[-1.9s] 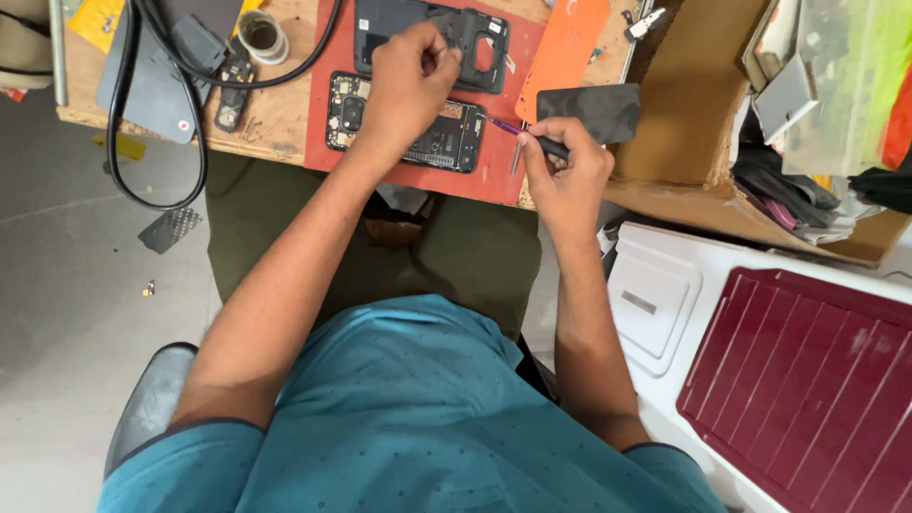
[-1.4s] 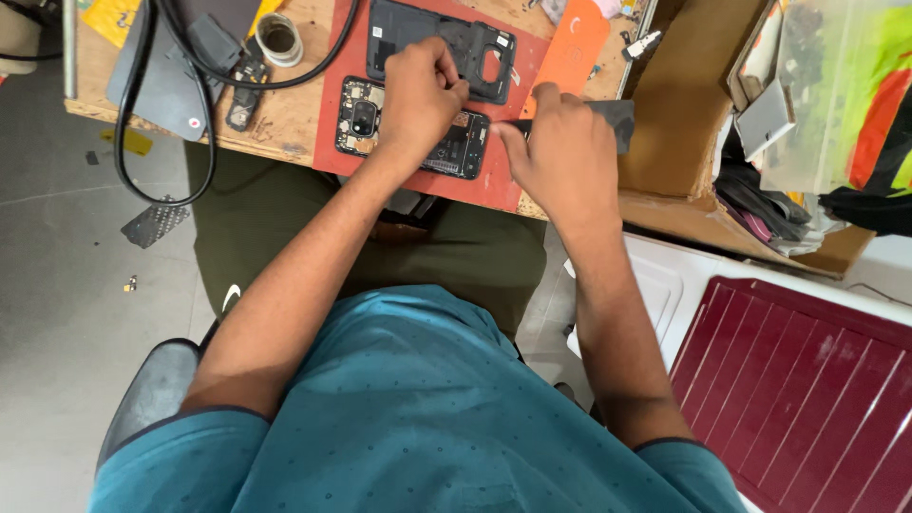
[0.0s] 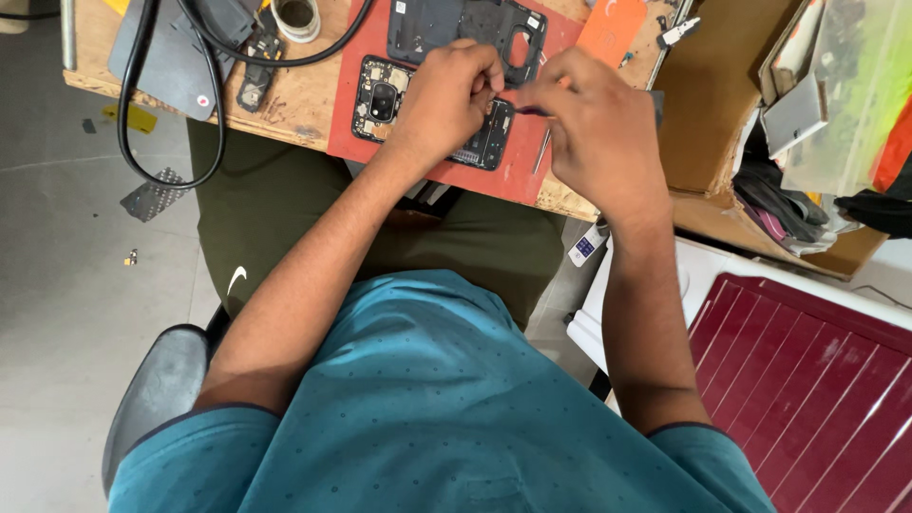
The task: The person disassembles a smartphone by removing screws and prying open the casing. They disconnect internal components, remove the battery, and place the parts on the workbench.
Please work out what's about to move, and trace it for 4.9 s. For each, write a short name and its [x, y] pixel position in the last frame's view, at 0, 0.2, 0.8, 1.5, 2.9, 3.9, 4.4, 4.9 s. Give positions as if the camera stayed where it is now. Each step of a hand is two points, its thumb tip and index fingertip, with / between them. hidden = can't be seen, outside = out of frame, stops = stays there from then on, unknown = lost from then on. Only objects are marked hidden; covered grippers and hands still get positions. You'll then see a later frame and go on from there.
purple and black precision screwdriver: [536, 110] [557, 113] [534, 107] [538, 115] [610, 154] [548, 157] [532, 146] [537, 140]
left hand: [485, 94]/[491, 85] [488, 107]/[496, 92] [489, 123]/[501, 94] [501, 125]/[503, 98] [498, 116]/[506, 99] [476, 72]/[470, 62] [479, 66]/[478, 55] [478, 86]/[484, 76]
right hand: [547, 126]/[544, 108] [532, 129]/[571, 106] [550, 123]/[539, 117] [551, 119]/[550, 115] [605, 159]/[619, 147] [540, 160]/[552, 154] [511, 151]/[551, 159] [520, 154]/[556, 147]

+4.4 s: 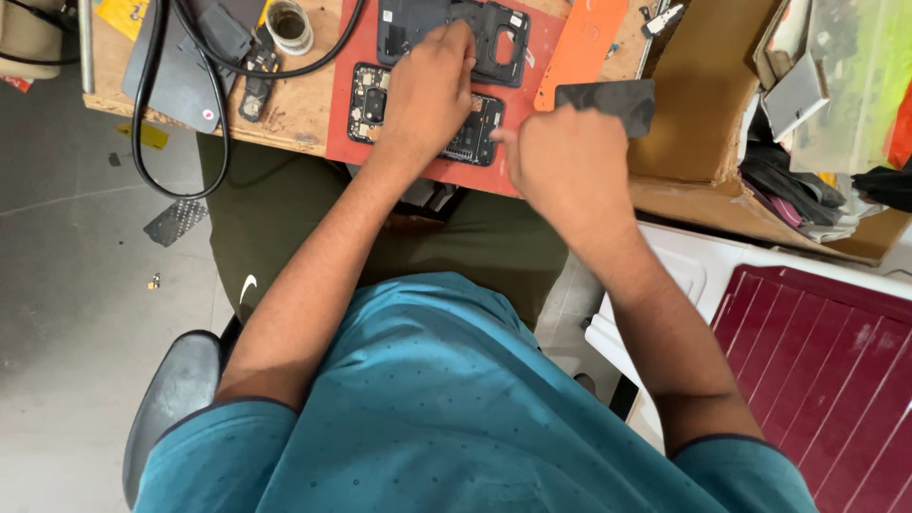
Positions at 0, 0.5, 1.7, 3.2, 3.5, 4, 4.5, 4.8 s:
purple and black precision screwdriver: [522, 138] [525, 131] [527, 144] [523, 141] [567, 138] [590, 145] stops
left hand: [464, 63]/[460, 53] [466, 83]/[469, 73] [476, 84]/[465, 59] [485, 160]/[484, 132] [481, 151]/[486, 136] [492, 150]/[494, 143] [489, 147]/[492, 135] [488, 143]/[487, 134]
right hand: [500, 145]/[542, 150] [508, 147]/[545, 137] [507, 156]/[535, 150] [530, 151]/[527, 143] [569, 145]/[573, 134] [588, 152]/[601, 139] stops

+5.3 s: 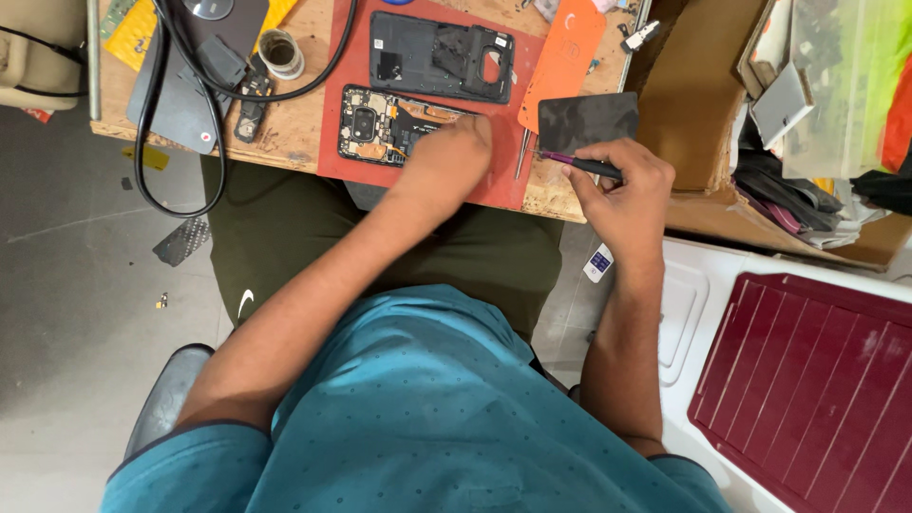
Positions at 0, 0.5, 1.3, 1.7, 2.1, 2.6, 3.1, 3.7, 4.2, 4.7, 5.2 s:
purple and black precision screwdriver: [574, 162] [555, 164] [556, 160] [558, 163] [552, 164] [527, 169] [519, 178] [518, 189] [504, 196] [499, 198] [491, 169]
left hand: [470, 146]/[469, 138] [469, 162]/[474, 154] [471, 160]/[478, 148] [467, 157]/[472, 147] [475, 134]/[464, 117] [456, 98]/[450, 89] [460, 157]/[468, 154] [468, 168]/[478, 160] [454, 183]/[463, 163] [453, 189]/[455, 164] [454, 191]/[456, 160]
right hand: [569, 168]/[583, 158] [545, 166]/[561, 160] [550, 163]/[565, 155] [550, 165]/[563, 158] [544, 168]/[558, 160] [522, 170]/[534, 165] [511, 177]/[526, 176] [521, 189]/[517, 187] [506, 197]/[512, 191] [499, 197]/[508, 193] [486, 189]/[485, 175]

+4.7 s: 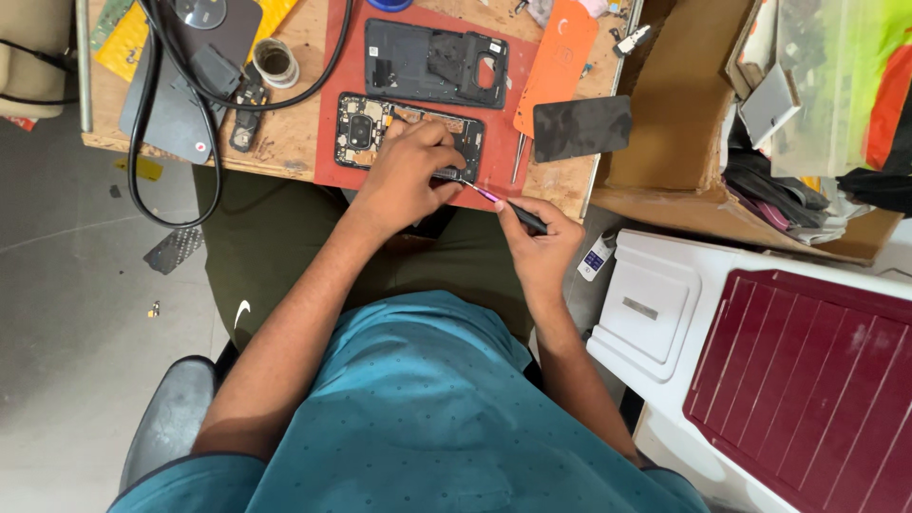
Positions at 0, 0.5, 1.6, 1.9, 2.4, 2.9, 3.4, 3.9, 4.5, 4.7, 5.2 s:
purple and black precision screwdriver: [502, 202] [495, 176] [473, 174] [481, 174] hidden hidden hidden [486, 175] stops
right hand: [501, 201]/[510, 198] [491, 195]/[490, 182] [480, 196]/[479, 191] [471, 191]/[497, 167] [487, 199]/[474, 166] [487, 190]/[493, 169] [496, 193]/[493, 168] [484, 195]/[508, 178] [496, 190]/[496, 173] [489, 195]/[505, 174] [488, 190]/[508, 178]

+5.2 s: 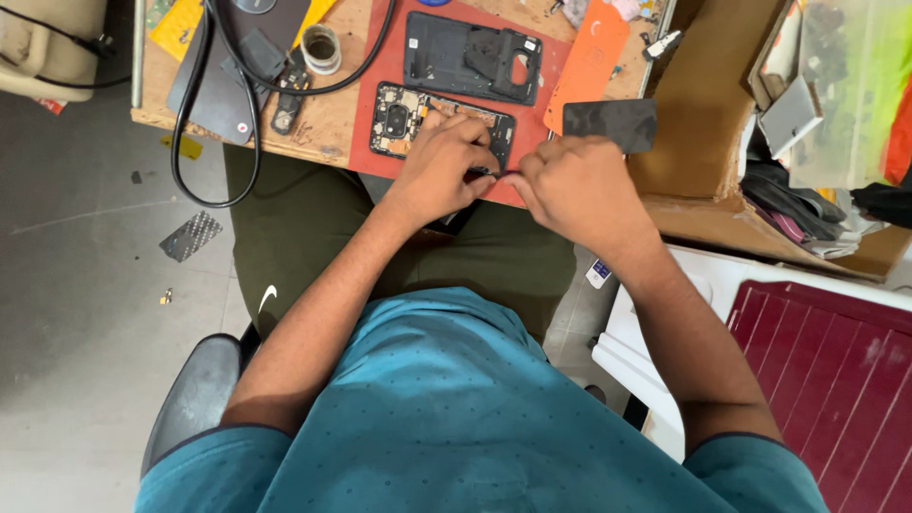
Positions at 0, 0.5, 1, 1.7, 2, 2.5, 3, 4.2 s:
purple and black precision screwdriver: [519, 174] [548, 162] [545, 162] [534, 157] [521, 153] [523, 152] [631, 121] [615, 56]
left hand: [489, 186]/[489, 174] [475, 153]/[485, 144] [480, 93]/[468, 82] [490, 162]/[495, 144] [494, 185]/[499, 125] [488, 187]/[498, 110] [494, 169]/[498, 152] [495, 161]/[495, 158]
right hand: [516, 188]/[536, 177] [543, 164]/[558, 155] [540, 167]/[554, 159] [543, 171]/[539, 165] [525, 162]/[538, 150] [521, 160]/[542, 152] [615, 121]/[631, 124] [548, 92]/[555, 88]

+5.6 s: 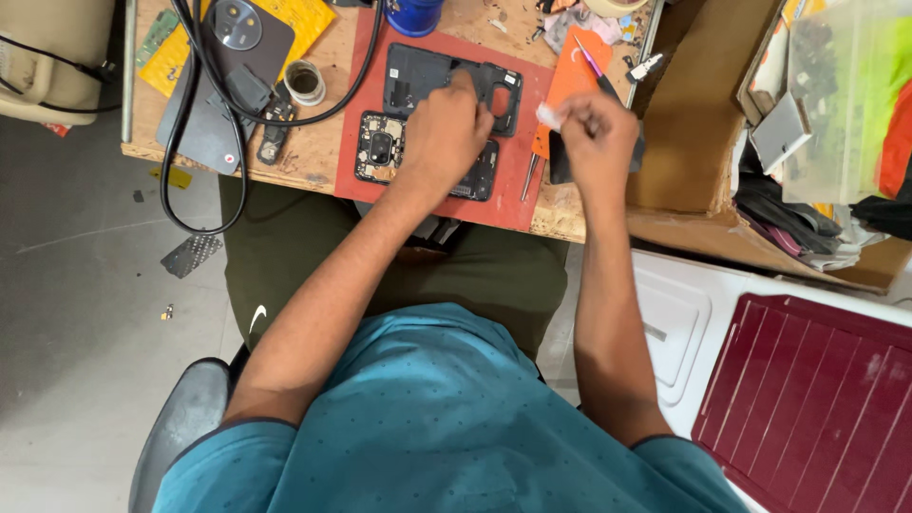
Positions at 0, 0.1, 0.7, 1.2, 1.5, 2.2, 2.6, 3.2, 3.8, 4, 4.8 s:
opened smartphone with exposed internals: [426, 155] [426, 155] [426, 155] [423, 157] [418, 150] [417, 165] [499, 105] [525, 153] [557, 190] [548, 143] [501, 107]
small thin white pry tool: [553, 118] [536, 168] [508, 166] [499, 138] [498, 138] [494, 187] [552, 262] [528, 279] [534, 285] [530, 269] [540, 188]
left hand: [483, 109]/[463, 102] [479, 110]/[461, 98] [465, 102]/[460, 110] [454, 189]/[450, 206] [449, 195]/[427, 191] [426, 186]/[430, 178] [443, 224]/[473, 14] [447, 268]/[473, 31] [472, 272]/[500, 151] [488, 230]/[513, 114] [480, 152]/[492, 56]
right hand: [567, 119]/[562, 116] [556, 154]/[545, 154] [505, 166]/[509, 159] [493, 144]/[503, 143] [497, 141]/[502, 140] [494, 185]/[493, 186] [543, 258]/[550, 248] [526, 274]/[542, 265] [533, 281]/[546, 270] [537, 250]/[539, 248] [542, 176]/[531, 187]

